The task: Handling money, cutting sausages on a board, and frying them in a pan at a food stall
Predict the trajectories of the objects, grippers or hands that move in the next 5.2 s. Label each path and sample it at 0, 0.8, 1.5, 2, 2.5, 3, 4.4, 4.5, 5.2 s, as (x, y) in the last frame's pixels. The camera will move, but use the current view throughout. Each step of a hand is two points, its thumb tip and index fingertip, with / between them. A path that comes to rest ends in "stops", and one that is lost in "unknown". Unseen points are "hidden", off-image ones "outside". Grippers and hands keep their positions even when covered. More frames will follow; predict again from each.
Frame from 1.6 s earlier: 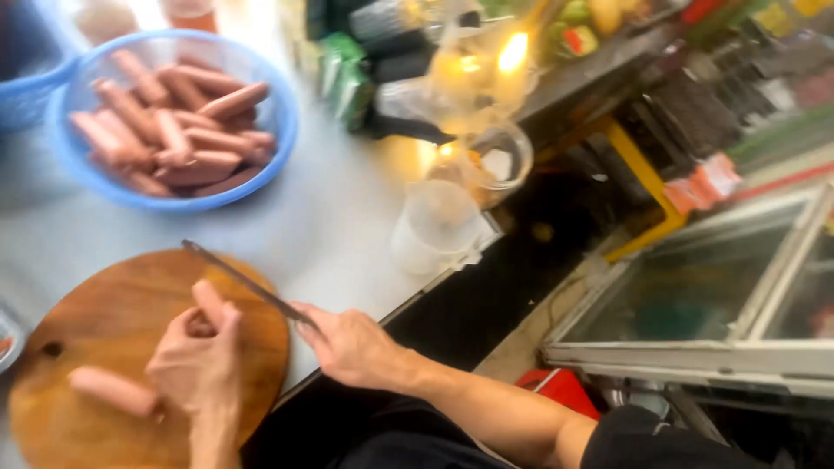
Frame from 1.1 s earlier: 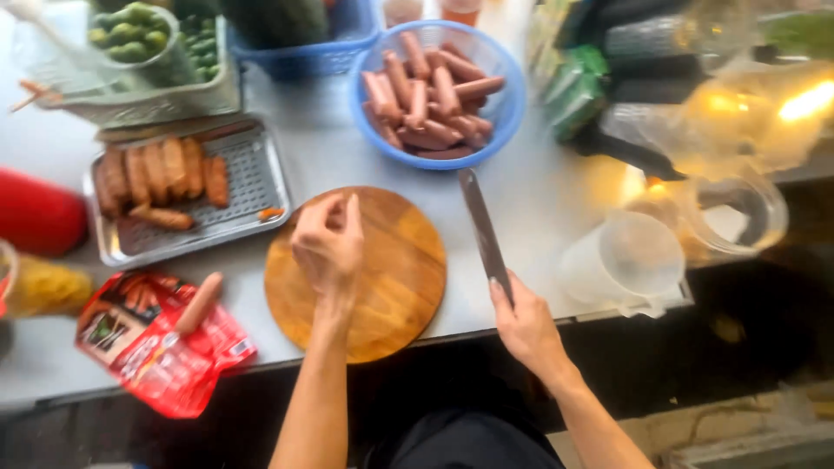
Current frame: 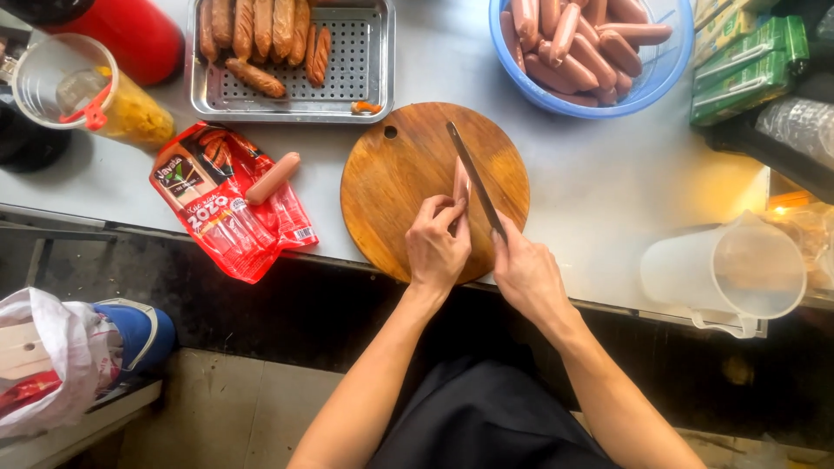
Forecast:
knife with wooden handle: (480, 191) (463, 206) (497, 203) (477, 189) (466, 198) (495, 206) (497, 212) (488, 206) (459, 195)
raw pink sausage: (272, 179) (272, 179) (272, 179) (272, 179) (272, 179) (272, 179) (451, 193) stops
left hand: (464, 214)/(467, 204) (461, 220)/(464, 208) (471, 202)/(459, 199) (467, 212)/(468, 203) (465, 226)/(469, 213) (469, 217)/(464, 204) (463, 203)/(458, 187) (463, 207)/(461, 196) (455, 228)/(459, 216)
right hand: (493, 233)/(484, 208) (486, 251)/(475, 225) (509, 244)/(503, 222) (490, 234)/(483, 210) (484, 244)/(474, 219) (502, 250)/(495, 228) (508, 252)/(506, 243) (502, 252)/(497, 233) (477, 246)/(469, 221)

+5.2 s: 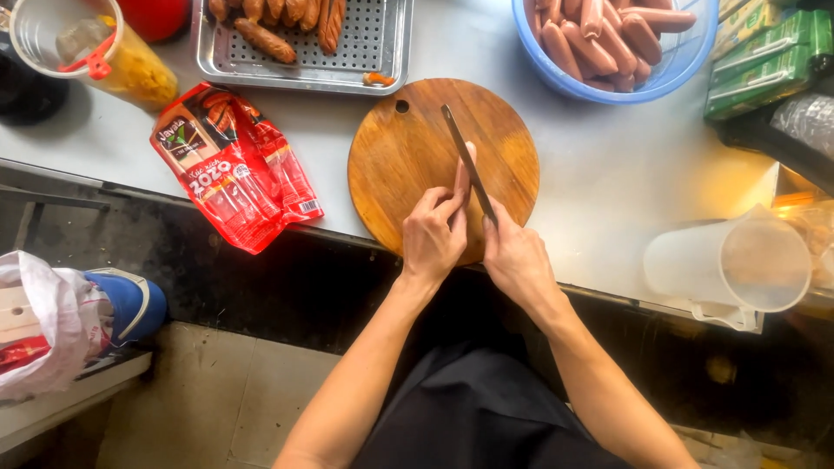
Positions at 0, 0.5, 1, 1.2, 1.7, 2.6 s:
knife with wooden handle: (472, 172) (470, 193) (505, 193) (500, 189) (483, 173) (478, 189)
left hand: (465, 206)/(469, 195) (461, 209)/(467, 195) (469, 192)/(456, 180) (473, 190)/(458, 192) (466, 202)/(468, 190) (465, 210)/(468, 198)
right hand: (487, 224)/(480, 199) (486, 239)/(477, 215) (512, 236)/(507, 217) (511, 231)/(505, 211) (492, 220)/(485, 197) (494, 239)/(485, 217)

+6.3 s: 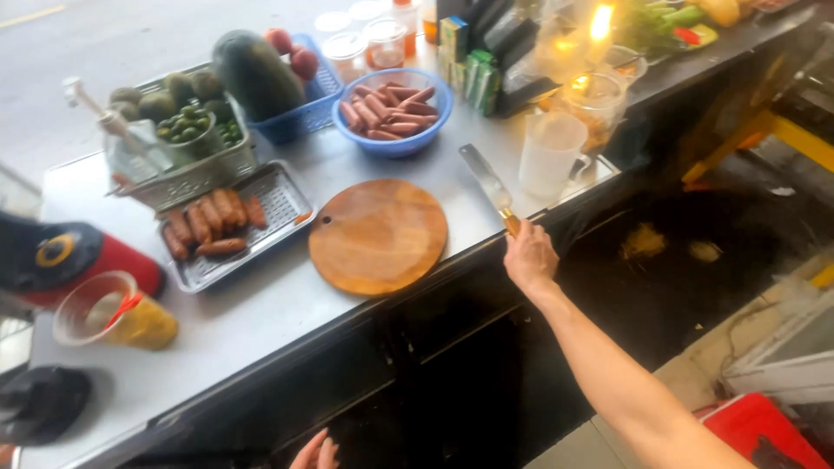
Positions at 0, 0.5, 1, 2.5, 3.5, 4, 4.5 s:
knife with wooden handle: (494, 190) (467, 178) stops
dark checkered cloth: hidden hidden hidden outside (757, 179) (474, 189) (342, 220)
left hand: (328, 431)/(325, 422) (708, 173)/(715, 172) outside outside (753, 182)/(719, 180) (483, 247)/(468, 261) (294, 259)/(307, 275)
right hand: (506, 236)/(519, 229) (589, 223)/(573, 202) outside outside (770, 161)/(728, 167) (461, 176)/(448, 173) (341, 245)/(333, 223)

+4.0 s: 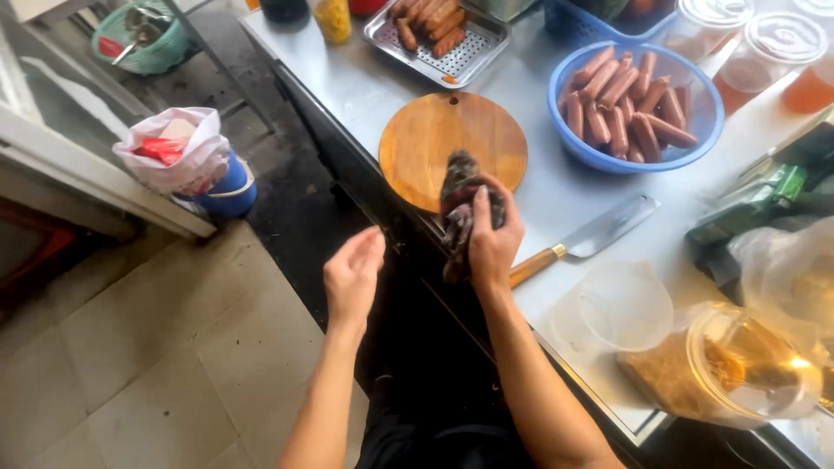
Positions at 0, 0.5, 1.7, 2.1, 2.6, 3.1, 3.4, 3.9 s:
knife with wooden handle: (580, 242) (580, 242) (580, 242) (580, 242) (570, 230) (537, 187) (528, 194) hidden
dark checkered cloth: (465, 212) (448, 117) (391, 132) (586, 220) (605, 226) (605, 226) (605, 226) hidden
short scored piece of fried sausage: (448, 42) (448, 42) (448, 42) (440, 36) (457, 63) (452, 29) hidden hidden
left hand: (388, 236)/(382, 230) (381, 86)/(388, 112) (380, 78)/(392, 112) (430, 43)/(430, 47) (451, 77)/(451, 76) (488, 101)/(494, 98) (472, 297)/(480, 312) outside
right hand: (477, 191)/(478, 177) (422, 128)/(441, 110) (400, 125)/(399, 109) (613, 203)/(644, 196) (524, 251)/(567, 248) (510, 226)/(532, 230) (471, 337)/(455, 358) outside

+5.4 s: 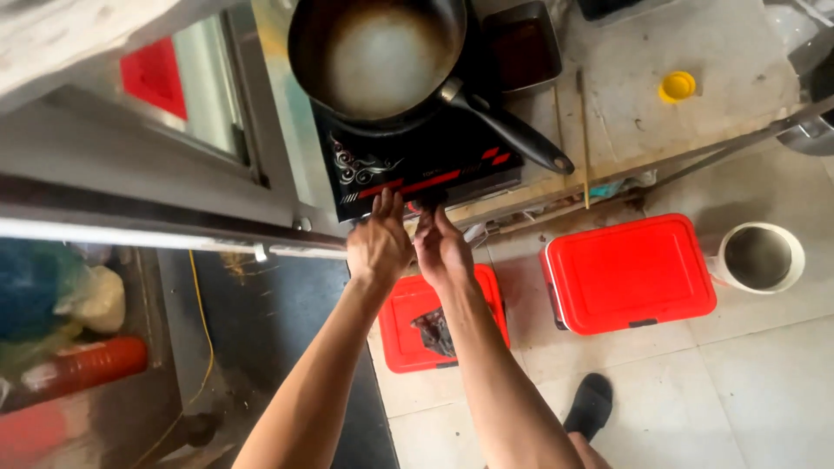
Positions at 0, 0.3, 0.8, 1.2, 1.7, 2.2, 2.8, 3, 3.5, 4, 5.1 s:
rectangular metal oil container: (519, 50) (519, 50) (519, 50) (528, 45) outside outside outside outside outside outside outside
right hand: (437, 205)/(428, 206) (433, 206)/(428, 218) (588, 99)/(570, 130) (565, 65)/(554, 74) outside outside outside outside outside outside outside

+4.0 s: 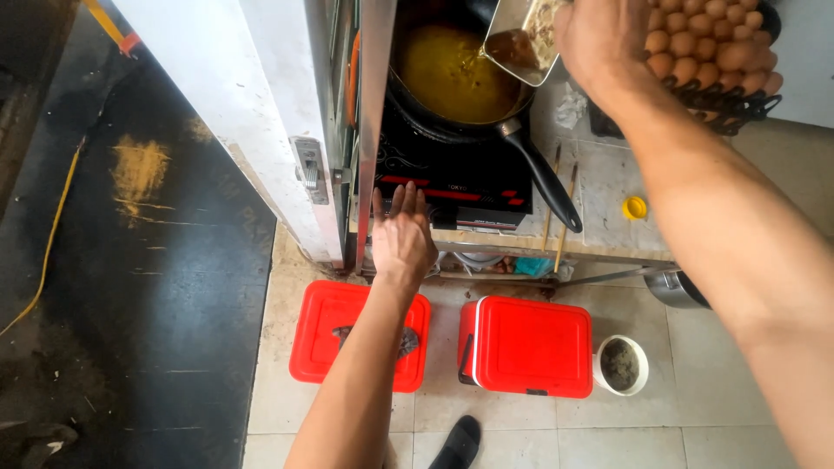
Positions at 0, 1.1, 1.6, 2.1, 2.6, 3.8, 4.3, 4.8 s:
rectangular metal oil container: (525, 35) (546, 27) (614, 64) (544, 95) (566, 84) stops
left hand: (422, 229)/(421, 189) (430, 231)/(421, 189) (439, 226)/(417, 188) (437, 223)/(418, 187) (445, 229)/(423, 192) unknown
right hand: (572, 2)/(582, 5) (600, 6)/(591, 28) (633, 86)/(632, 83) (558, 120)/(551, 120) (578, 138)/(574, 138) unknown

